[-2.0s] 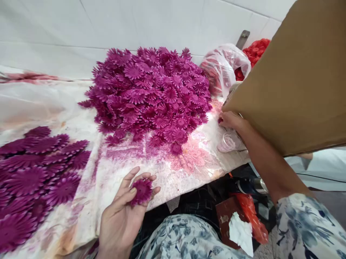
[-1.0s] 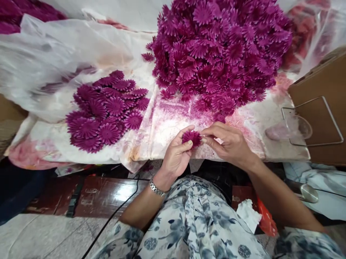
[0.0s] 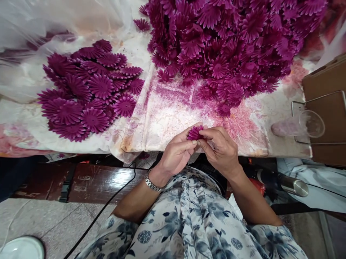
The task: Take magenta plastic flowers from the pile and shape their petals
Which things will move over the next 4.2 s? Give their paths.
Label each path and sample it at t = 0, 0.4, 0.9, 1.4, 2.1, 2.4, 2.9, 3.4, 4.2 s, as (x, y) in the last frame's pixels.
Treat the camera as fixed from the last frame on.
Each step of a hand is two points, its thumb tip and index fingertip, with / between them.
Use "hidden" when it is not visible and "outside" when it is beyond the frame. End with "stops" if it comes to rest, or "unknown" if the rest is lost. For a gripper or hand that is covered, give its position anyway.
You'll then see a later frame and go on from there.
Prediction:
stack of magenta flower petals: (195, 134) (195, 136) (193, 134) (192, 134) (184, 127) (189, 122) (187, 126) (180, 127) (181, 122)
left hand: (199, 142)/(204, 126) (199, 141)/(203, 126) (198, 138)/(201, 125) (191, 133)/(193, 125) (186, 122)/(187, 115) (193, 119)/(191, 109) (193, 129)/(194, 115) (183, 123)/(183, 114) (185, 120)/(185, 111)
right hand: (200, 140)/(199, 134) (202, 139)/(198, 138) (200, 138)/(199, 136) (204, 130)/(202, 134) (267, 65)/(262, 60) (199, 126)/(201, 122) (194, 128)/(196, 130) (208, 115)/(210, 117) (188, 123)/(192, 120)

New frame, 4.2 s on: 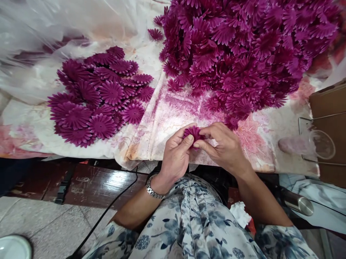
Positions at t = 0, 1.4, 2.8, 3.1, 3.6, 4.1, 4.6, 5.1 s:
left hand: (196, 134)/(197, 125) (198, 133)/(197, 124) (199, 139)/(196, 127) (192, 133)/(192, 126) (202, 137)/(200, 127) (196, 134)/(196, 124) (202, 138)/(200, 128) (198, 139)/(198, 132)
right hand: (199, 137)/(202, 134) (228, 108)/(224, 115) (197, 137)/(195, 141) (233, 99)/(230, 99) (197, 139)/(198, 144) (229, 119)/(226, 124) (208, 135)/(206, 141) (206, 137)/(205, 141)

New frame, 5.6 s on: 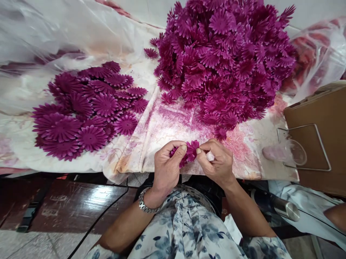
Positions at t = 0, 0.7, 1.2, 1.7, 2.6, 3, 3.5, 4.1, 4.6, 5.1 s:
stack of magenta flower petals: (184, 153) (179, 149) (181, 150) (189, 145) (209, 154) (212, 156) (210, 155) (205, 153) (204, 156) (203, 157)
magenta plastic flower: hidden (227, 107) (215, 106) hidden hidden hidden hidden hidden hidden hidden
magenta plastic flower: hidden hidden hidden hidden hidden (237, 134) (251, 133) (251, 133) hidden hidden
left hand: (189, 146)/(188, 146) (184, 140)/(182, 141) (184, 139)/(185, 138) (195, 146)/(191, 138) (219, 159)/(219, 150) (215, 154)/(213, 150) (219, 159)/(219, 152) (212, 156)/(212, 150) (207, 155)/(207, 151) (207, 157)/(207, 150)
right hand: (201, 149)/(199, 156) (234, 108)/(230, 108) (221, 108)/(215, 108) (201, 149)/(200, 146) (213, 155)/(213, 157) (243, 136)/(238, 135) (210, 155)/(210, 157) (207, 156)/(209, 156) (243, 133)/(249, 124) (211, 152)/(208, 157)

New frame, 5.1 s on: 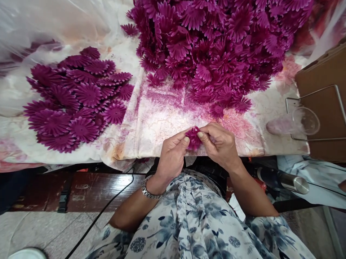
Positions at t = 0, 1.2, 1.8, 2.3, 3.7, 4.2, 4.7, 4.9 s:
stack of magenta flower petals: (193, 137) (192, 135) (191, 134) (181, 141) (189, 134) (195, 133) (194, 134) (195, 136)
left hand: (195, 136)/(197, 129) (195, 135)/(198, 131) (193, 135)/(192, 125) (182, 129)/(185, 133) (193, 126)/(190, 134) (199, 131)/(199, 123) (201, 137)/(200, 123) (201, 138)/(198, 123)
right hand: (201, 131)/(199, 137) (195, 137)/(197, 133) (195, 136)/(194, 134) (204, 139)/(200, 133) (216, 138)/(211, 136) (202, 134)/(201, 128) (200, 134)/(197, 132) (203, 132)/(200, 132)

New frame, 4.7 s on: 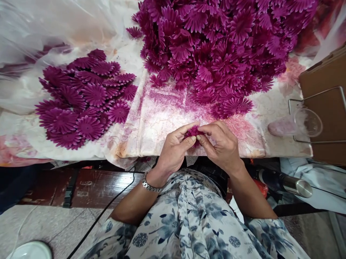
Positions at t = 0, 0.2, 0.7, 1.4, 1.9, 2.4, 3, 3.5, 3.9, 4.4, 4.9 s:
stack of magenta flower petals: (194, 134) (195, 136) (187, 137) (190, 133) (191, 130) (189, 136) (184, 136) (182, 144) (187, 131) stops
left hand: (201, 137)/(199, 123) (200, 138)/(198, 124) (189, 131)/(191, 123) (195, 133)/(195, 124) (193, 133)/(191, 131) (194, 135)/(191, 134) (193, 136)/(191, 138) (184, 130)/(183, 150) (186, 129)/(188, 141) (189, 134)/(192, 141) (190, 134)/(197, 131)
right hand: (200, 134)/(197, 132) (203, 132)/(199, 132) (211, 125)/(209, 132) (192, 134)/(193, 136) (195, 133)/(194, 130) (192, 141)/(191, 128) (191, 143)/(191, 131) (186, 145)/(186, 141) (188, 138)/(188, 134) (194, 133)/(190, 135) (193, 133)/(190, 133)

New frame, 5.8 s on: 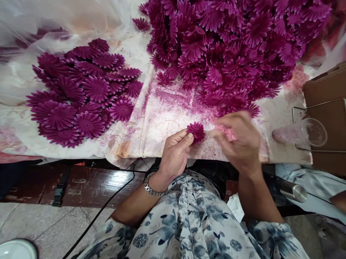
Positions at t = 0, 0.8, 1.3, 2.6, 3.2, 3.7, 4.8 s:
stack of magenta flower petals: (196, 132) (194, 134) (196, 136) (195, 136) (201, 140) (202, 146) (198, 144)
left hand: (198, 133)/(201, 133) (198, 133)/(199, 136) (199, 137)/(202, 135) (194, 136)/(193, 135) (198, 144)/(197, 141) (197, 144)/(196, 145) (197, 148)/(198, 147)
right hand: (213, 126)/(214, 120) (234, 106)/(239, 95) (200, 134)/(198, 138) (199, 139)/(203, 123) (199, 143)/(205, 134) (196, 151)/(201, 146) (197, 149)/(202, 143)

